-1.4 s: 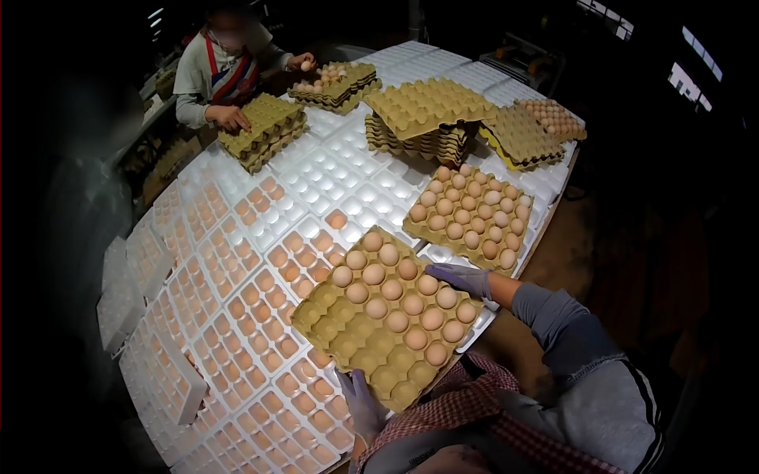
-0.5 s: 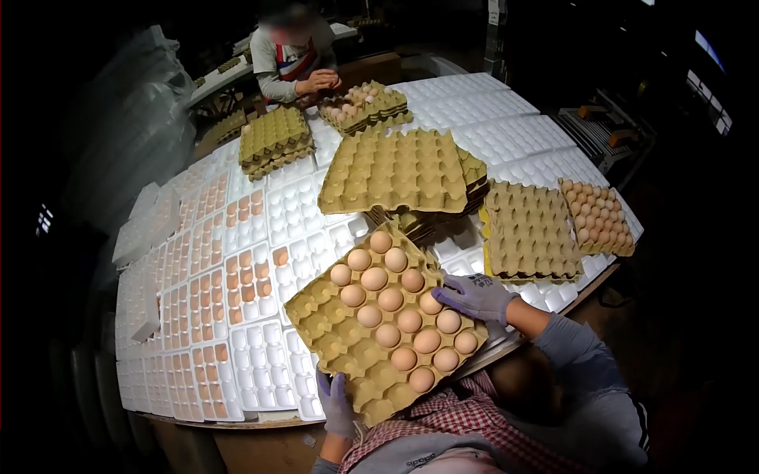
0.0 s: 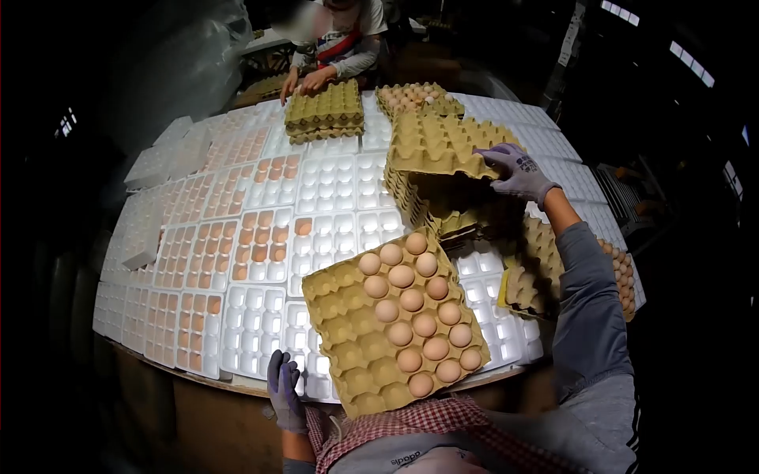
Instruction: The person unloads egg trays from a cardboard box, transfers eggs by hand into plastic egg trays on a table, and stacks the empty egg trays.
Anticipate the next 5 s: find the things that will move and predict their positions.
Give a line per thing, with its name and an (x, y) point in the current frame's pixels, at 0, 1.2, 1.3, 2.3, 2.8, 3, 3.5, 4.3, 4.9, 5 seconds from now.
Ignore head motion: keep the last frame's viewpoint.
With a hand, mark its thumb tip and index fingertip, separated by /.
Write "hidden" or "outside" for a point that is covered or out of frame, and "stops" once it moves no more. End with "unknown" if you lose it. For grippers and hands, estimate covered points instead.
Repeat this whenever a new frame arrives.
tall stack of empty cardboard trays: (448, 199) (448, 199) (448, 199) (448, 199) (451, 187) (451, 187) (461, 185) (483, 149) (175, 213) (141, 254)
empty cardboard egg tray: (453, 145) (474, 193) (474, 193) hidden hidden hidden hidden hidden hidden hidden
few nested tan and yellow egg trays: (531, 270) (552, 270) (559, 267) (455, 148) (430, 137) (430, 130) (456, 148) (521, 127) (140, 204) (120, 249)
left hand: (281, 364)/(277, 351) (301, 331)/(299, 319) (303, 332)/(301, 320) (309, 331)/(306, 321) (309, 331)/(305, 321) (300, 331)/(294, 317) (401, 199)/(398, 187) (457, 147)/(467, 149) (167, 294)/(173, 274) (143, 327)/(145, 307)
right hand: (494, 189)/(476, 156) (502, 286)/(529, 256) (511, 282)/(534, 252) (436, 203)/(439, 162) (405, 202)/(412, 176) (419, 192)/(420, 163) (423, 212)/(430, 188) (512, 177)/(519, 143) (162, 320)/(129, 301) (134, 341)/(111, 328)

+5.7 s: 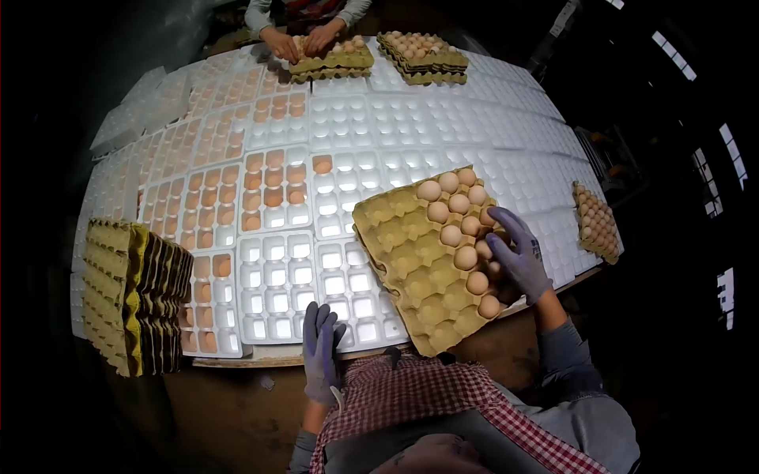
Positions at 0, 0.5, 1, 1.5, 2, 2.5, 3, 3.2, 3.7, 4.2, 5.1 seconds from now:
cardboard egg tray: (436, 255) (440, 253) (443, 250) (408, 237) stops
brown egg: (489, 307) (481, 304) (483, 300) (450, 305) (446, 301) (369, 321) (302, 333) hidden hidden hidden hidden
brown egg: hidden (504, 291) (506, 287) (474, 297) (474, 297) hidden hidden hidden hidden hidden hidden
brown egg: hidden (519, 278) (521, 274) (490, 291) (529, 256) (492, 220) (352, 236) hidden hidden hidden hidden
left hand: (315, 328)/(304, 308) (379, 281)/(401, 273) (381, 272)/(412, 256) (381, 275)/(361, 248) (474, 305)/(464, 283) (472, 288)/(475, 266) (349, 331)/(323, 320) (312, 335)/(293, 325) (277, 268)/(267, 255) (444, 300)/(446, 264) (426, 237)/(420, 209)
right hand: (488, 240)/(489, 217) (504, 215)/(486, 217) (500, 212)/(479, 219) (507, 245)/(503, 226) (521, 267)/(513, 248) (494, 262)/(486, 232) (365, 301)/(341, 266) (307, 311)/(290, 297) (281, 259)/(277, 243) (464, 265)/(455, 240) (476, 234)/(469, 203)

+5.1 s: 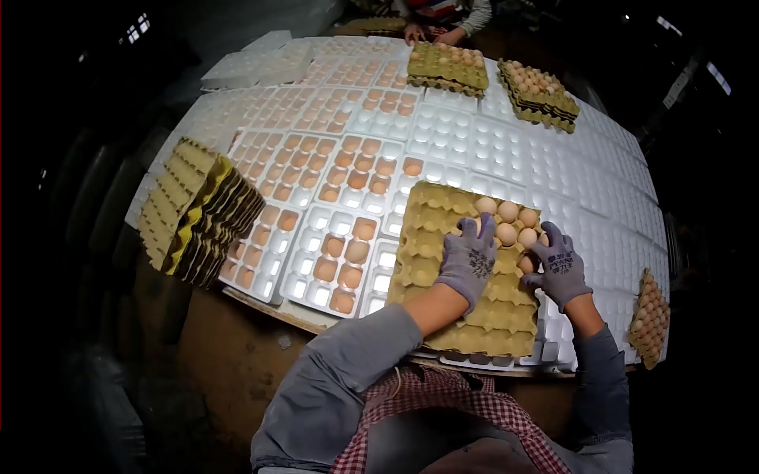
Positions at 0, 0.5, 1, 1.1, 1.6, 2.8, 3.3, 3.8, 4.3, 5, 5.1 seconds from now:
cardboard egg tray: (468, 267) (468, 267) (468, 267) (468, 267) (468, 267) (468, 267) (468, 267) (468, 267) (468, 267) (224, 121) (177, 120)
left hand: (479, 266)/(483, 237) (322, 300)/(303, 284) (270, 260)/(266, 247) (274, 242)/(272, 230) (354, 266)/(356, 264) (513, 221)/(508, 199) (341, 231)/(332, 215) (282, 239)/(271, 222) (301, 279)/(289, 262) (156, 279)/(151, 251) (164, 292)/(160, 266)
right hand: (527, 281)/(532, 248) (303, 277)/(299, 253) (302, 222)/(303, 211) (306, 216)/(307, 205) (400, 310)/(387, 288) (533, 230)/(535, 204) (372, 207)/(365, 194) (289, 210)/(291, 206) (380, 256)/(387, 211) (240, 230)/(209, 222) (180, 227)/(152, 219)

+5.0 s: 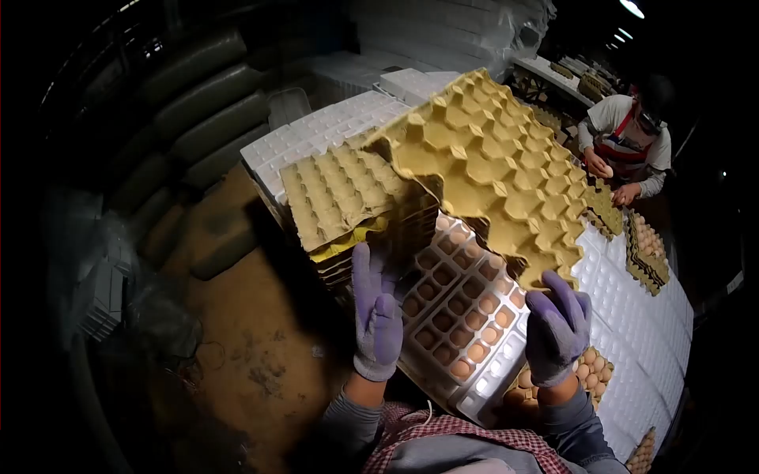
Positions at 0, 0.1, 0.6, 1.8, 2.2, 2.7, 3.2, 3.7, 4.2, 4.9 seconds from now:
cardboard egg tray: (486, 172) (443, 133) (363, 182) stops
cardboard egg tray: (575, 377) (575, 377) (575, 377) (616, 402) (605, 416) (602, 411) stops
white foam egg tray: (492, 376) (492, 376) (492, 376) (492, 376) (492, 376) (492, 376) (492, 376) (492, 376) (492, 376) (569, 337)
dark brown egg: hidden hidden (516, 397) (567, 414) (564, 428) (579, 426) (565, 433) (549, 440) (550, 426) (550, 402)
left hand: (387, 298)/(358, 247) (366, 306)/(348, 264) (481, 357)/(476, 341) (596, 395)/(599, 377) (587, 408)/(581, 388) (591, 437)/(596, 422) (591, 424)/(602, 412) (570, 442)/(569, 420) (554, 421)/(557, 404) (569, 404)/(567, 380)
right hand: (533, 311)/(527, 297) (469, 271)/(452, 246) (444, 378)/(441, 359) (634, 419)/(629, 406) (626, 433)/(629, 424) (621, 440)/(625, 426) (613, 423)/(623, 407) (611, 402)/(615, 387) (570, 367)/(573, 355) (569, 411)/(570, 391)

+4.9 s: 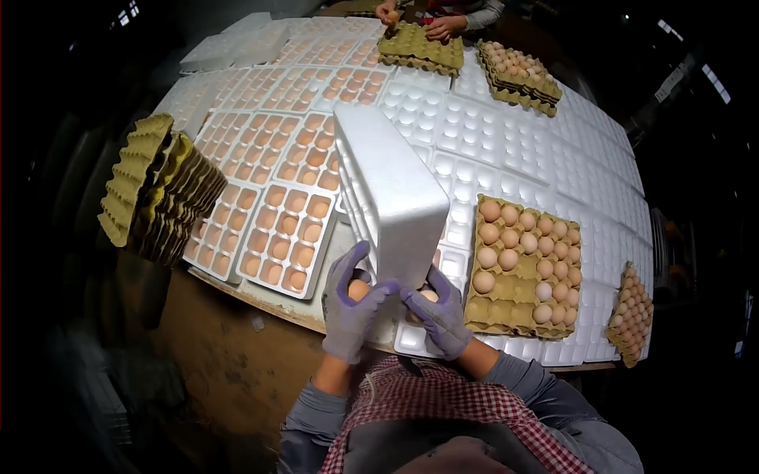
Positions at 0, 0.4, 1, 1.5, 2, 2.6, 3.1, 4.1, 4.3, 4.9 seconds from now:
white foam egg tray: (389, 196) (359, 278) (365, 274) stops
dark brown egg: (358, 289) (351, 294) (344, 300) (358, 294) (358, 294) (358, 294) hidden hidden hidden hidden
left hand: (384, 285)/(366, 254) (331, 339)/(336, 331) (355, 303)/(356, 285) (481, 302)/(495, 276) (482, 274)/(492, 248) (471, 245)/(466, 219) (350, 262)/(334, 243) (491, 215)/(498, 188) (506, 218)/(508, 193) (544, 224)/(544, 213)
right hand: (406, 293)/(407, 263) (427, 373)/(414, 358) (380, 318)/(373, 300) (512, 273)/(509, 253) (535, 241)/(530, 220) (514, 242)/(517, 232) (374, 248)/(369, 232) (548, 223)/(546, 206) (532, 228)/(528, 203) (566, 238)/(561, 216)

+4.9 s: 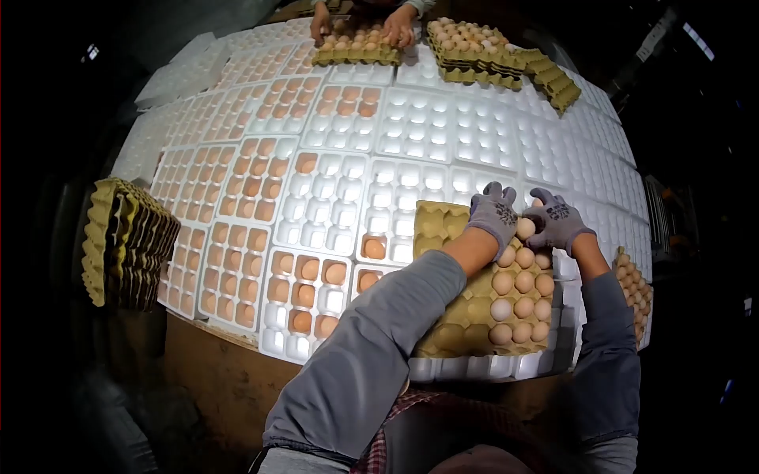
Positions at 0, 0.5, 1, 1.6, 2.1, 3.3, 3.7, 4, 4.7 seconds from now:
left hand: (501, 231)/(501, 215) (332, 238)/(315, 217) (343, 179)/(327, 157) (531, 244)/(530, 233) (514, 269)/(520, 253) (291, 215)/(286, 203) (302, 215)/(294, 201) (310, 177)/(308, 166) (520, 300)/(524, 279)
right hand: (532, 243)/(526, 215) (343, 208)/(343, 186) (410, 187)/(418, 161) (548, 263)/(553, 244) (559, 279)/(557, 254) (361, 180)/(363, 164) (360, 267)/(356, 234) (373, 360)/(367, 344) (585, 303)/(578, 291)

